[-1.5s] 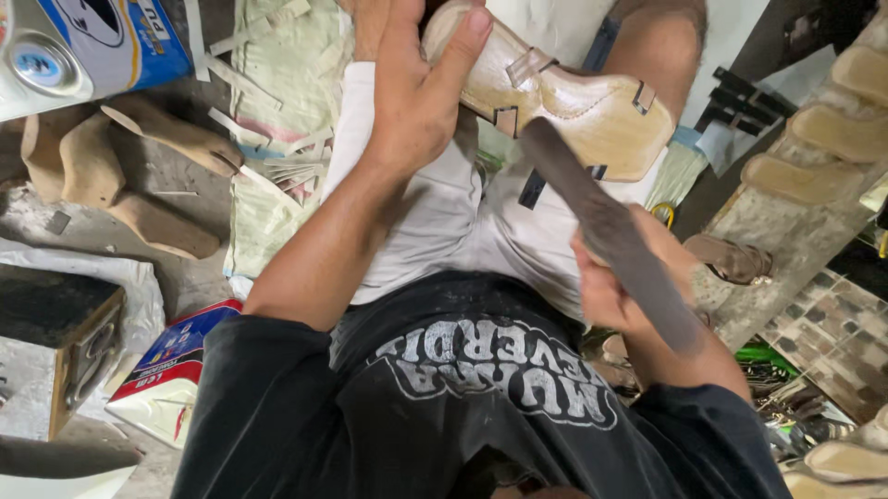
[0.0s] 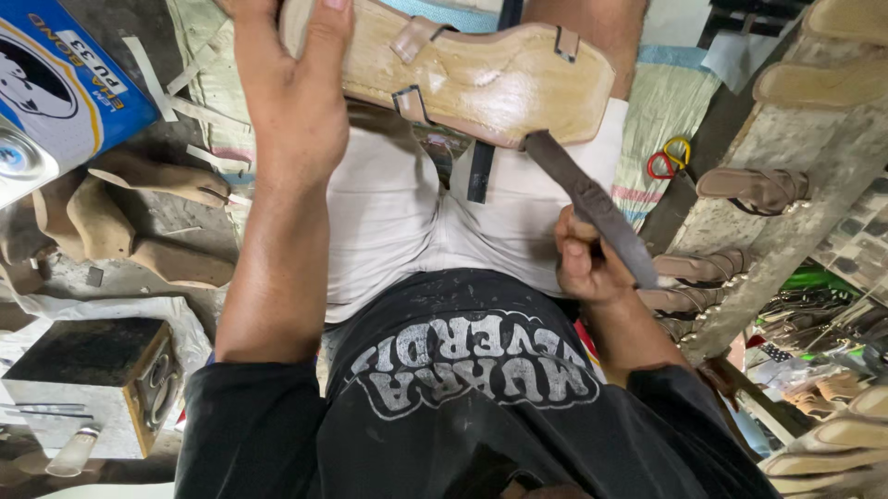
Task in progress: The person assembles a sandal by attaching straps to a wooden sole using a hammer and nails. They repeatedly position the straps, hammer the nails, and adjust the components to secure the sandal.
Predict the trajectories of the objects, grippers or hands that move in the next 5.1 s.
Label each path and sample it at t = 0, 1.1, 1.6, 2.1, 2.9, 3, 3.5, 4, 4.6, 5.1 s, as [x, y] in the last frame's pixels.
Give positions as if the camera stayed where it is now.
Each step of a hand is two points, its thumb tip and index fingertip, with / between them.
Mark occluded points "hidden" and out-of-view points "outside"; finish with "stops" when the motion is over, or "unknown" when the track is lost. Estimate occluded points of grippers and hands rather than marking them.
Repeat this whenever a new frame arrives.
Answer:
hammer: [590, 211] [587, 213] [625, 308] [563, 179] hidden hidden hidden hidden hidden hidden
tan sandal with studded straps: [451, 72] [440, 83] [441, 82] [440, 79] [555, 111] [501, 158] [481, 202] [528, 195] [562, 239] [508, 232]
dark wooden shoe last: hidden hidden hidden hidden hidden [517, 106] [479, 221] [519, 226] [544, 278] [499, 246]
left hand: [335, 2]/outside [318, 5]/[300, 1] [317, 10]/[300, 3] [317, 15]/[294, 2] [472, 203]/[507, 66] [460, 200]/[486, 83] [443, 227]/[459, 194] [433, 198]/[423, 192] [476, 246]/[519, 225] [450, 269]/[493, 143]
right hand: [577, 243]/[593, 214] [579, 235]/[586, 208] [579, 245]/[587, 223] [580, 218]/[582, 198] [559, 81]/[566, 67] [639, 60]/[641, 44] [575, 228]/[566, 211] [606, 216]/[601, 203] [604, 259]/[613, 177] [553, 255]/[563, 252]

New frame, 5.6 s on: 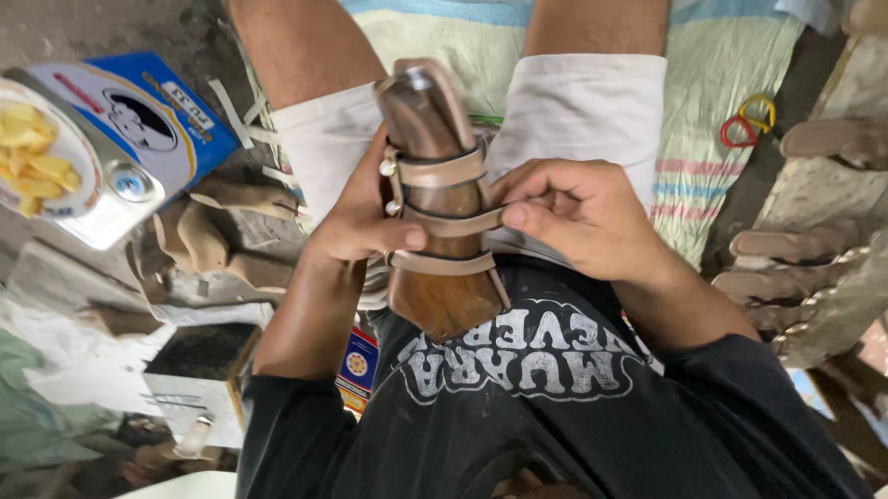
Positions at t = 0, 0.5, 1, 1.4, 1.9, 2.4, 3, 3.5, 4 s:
hammer: hidden [601, 123] [601, 123] [601, 123] [601, 123] [655, 89] [771, 16] [587, 137] [775, 81]
tan sandal with studded straps: [441, 208] [461, 268] [474, 125] [453, 112] [443, 74] [445, 66] [425, 45] [420, 58] [413, 57]
dark wooden shoe last: [438, 222] hidden hidden hidden hidden [461, 60] hidden hidden hidden
left hand: [418, 238]/[416, 115] [443, 253]/[464, 138] [408, 113]/[426, 45] [411, 167]/[380, 88] [308, 70]/[256, 19] [328, 62]/[296, 21] [303, 8]/outside [303, 29]/[280, 5] [301, 33]/[282, 8]
right hand: [511, 216]/[504, 209] [442, 304]/[424, 212] [470, 198]/[458, 122] [493, 146]/[464, 133] [589, 148]/[579, 140] [538, 82]/[544, 74] [718, 78]/[775, 25] [543, 174]/[548, 153] [637, 156]/[630, 107]

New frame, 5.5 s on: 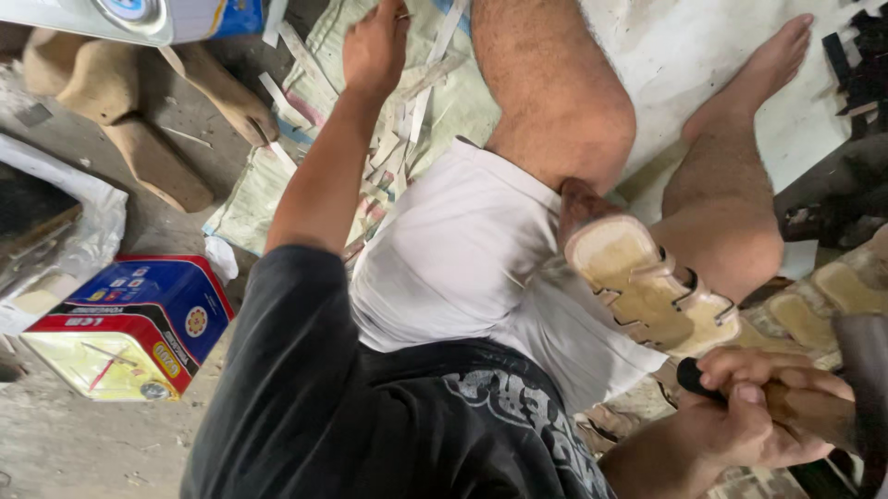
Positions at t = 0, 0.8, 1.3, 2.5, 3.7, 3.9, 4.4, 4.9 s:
hammer: [837, 409] [751, 429] [764, 428] [723, 398] [618, 383] [664, 372] hidden hidden
tan sandal with studded straps: [649, 288] [649, 288] [649, 288] [634, 315] [608, 302] [653, 366] [662, 353] [633, 352]
dark wooden shoe last: [583, 211] [583, 211] [583, 211] [603, 221] hidden hidden [547, 286] [559, 294]
long white strip: hidden [597, 378] [622, 361] [622, 334] [616, 333] [615, 366] hidden hidden
left hand: [418, 6]/outside [508, 365]/[511, 352] [450, 256]/[428, 154] [591, 284]/[598, 211] [585, 317]/[686, 312] [568, 379]/[682, 353] [538, 358]/[634, 276] [514, 293]/[647, 264]
right hand: [751, 379]/[804, 374] [668, 387]/[700, 408] [689, 384]/[717, 402] [656, 364]/[685, 377] [612, 398]/[627, 376] [659, 377]/[661, 363] [594, 278]/[594, 269] [587, 410]/[653, 386]

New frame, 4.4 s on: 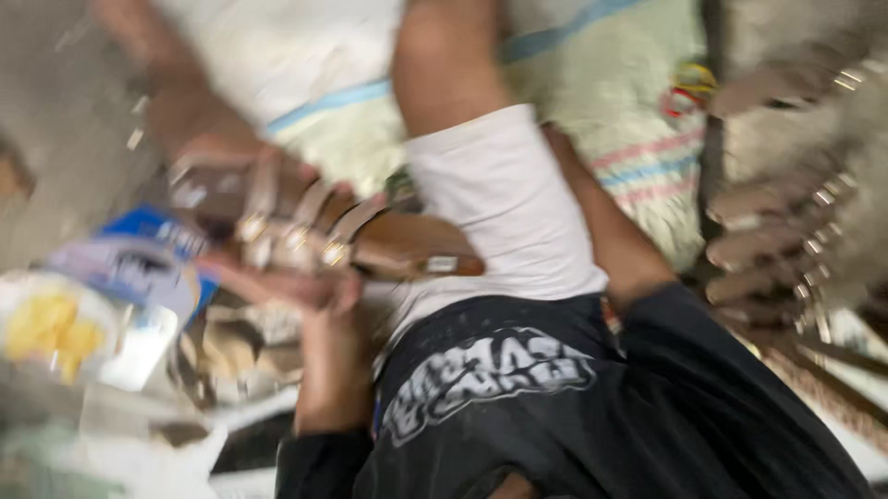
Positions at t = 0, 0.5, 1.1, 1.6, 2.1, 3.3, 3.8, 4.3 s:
tan sandal with studded straps: [284, 222] [329, 218] [206, 230] [305, 216] [631, 52] [776, 47] [776, 22] [776, 22]
dark wooden shoe last: [333, 229] [333, 231] [415, 279] [429, 281] [481, 271] [477, 269] [460, 326] [413, 233]
tan sandal sole: hidden hidden hidden hidden hidden hidden [339, 236] [186, 237]
left hand: [232, 321]/[208, 209] [201, 298]/[265, 167] [38, 327]/[50, 218] [107, 274]/[138, 169] [445, 262]/[432, 213] [442, 254]/[433, 209] [251, 261]/[328, 162] [140, 314]/[169, 219]
right hand: [519, 120]/[519, 110] [427, 278]/[394, 219] [500, 301]/[448, 270] [461, 214]/[441, 202] [636, 79]/[632, 49] outside [488, 296]/[487, 284] [474, 272]/[457, 222]

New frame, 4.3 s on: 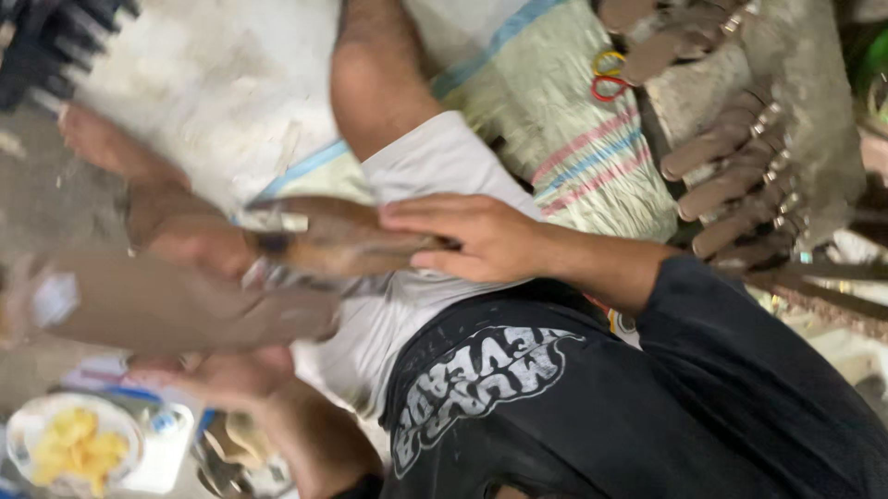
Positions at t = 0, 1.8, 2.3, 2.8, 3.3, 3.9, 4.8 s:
dark wooden shoe last: [354, 238] [348, 213] [337, 185] [370, 241] [363, 316] [393, 303] [382, 318]
tan sandal sole: [173, 305] [327, 136] [310, 135] [320, 149] [304, 223] [339, 202] [329, 245]
studded tan strap upper: hidden hidden hidden hidden [371, 306] [423, 288] [394, 347]
left hand: [141, 380]/[157, 294] [324, 178]/[299, 159] [319, 167]/[294, 156] [347, 194]/[311, 160] [357, 288]/[310, 209] [357, 275]/[336, 217] [332, 323]/[325, 281]

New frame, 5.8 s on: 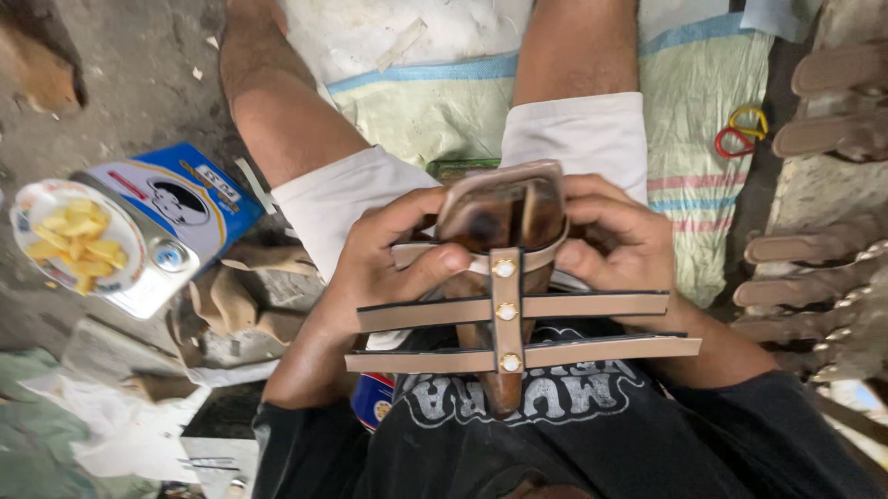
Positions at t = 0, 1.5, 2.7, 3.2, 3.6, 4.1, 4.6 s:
dark wooden shoe last: [497, 277] [526, 253] [538, 242] [629, 249] [649, 264] [647, 272] [693, 315]
tan sandal sole: [499, 177] [549, 119] [534, 112] [581, 198] [619, 218] [623, 225] [675, 242]
studded tan strap upper: [506, 310] [540, 258] [559, 250] [667, 211] [706, 240] [702, 249] [766, 304]
left hand: [466, 256]/[470, 205] [472, 242]/[507, 204] [499, 293]/[475, 229] [491, 281]/[517, 280] [505, 297]/[525, 302] [496, 309]/[522, 309] [539, 339]/[590, 272]
right hand: [560, 248]/[547, 212] [585, 178]/[556, 148] [592, 296]/[575, 259] [651, 236]/[650, 197] [666, 240]/[666, 209] [669, 234]/[670, 212] [672, 239]/[673, 225]

